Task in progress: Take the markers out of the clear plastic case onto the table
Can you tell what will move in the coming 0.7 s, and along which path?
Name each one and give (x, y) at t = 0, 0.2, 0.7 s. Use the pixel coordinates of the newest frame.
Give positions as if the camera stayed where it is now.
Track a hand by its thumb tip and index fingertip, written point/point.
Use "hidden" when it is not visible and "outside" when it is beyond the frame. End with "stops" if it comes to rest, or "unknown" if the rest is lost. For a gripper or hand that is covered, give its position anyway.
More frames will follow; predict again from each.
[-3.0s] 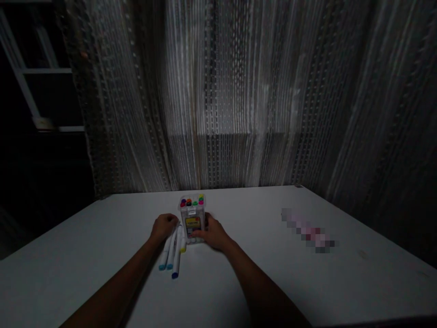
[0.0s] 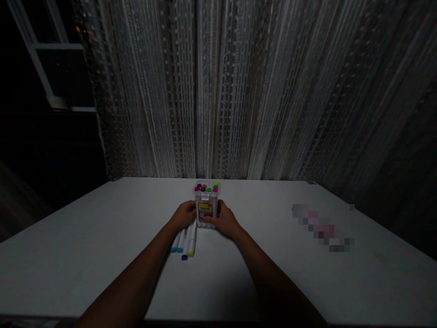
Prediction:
left hand: (198, 210)/(204, 206) (199, 204)/(205, 202) (197, 194)/(203, 201)

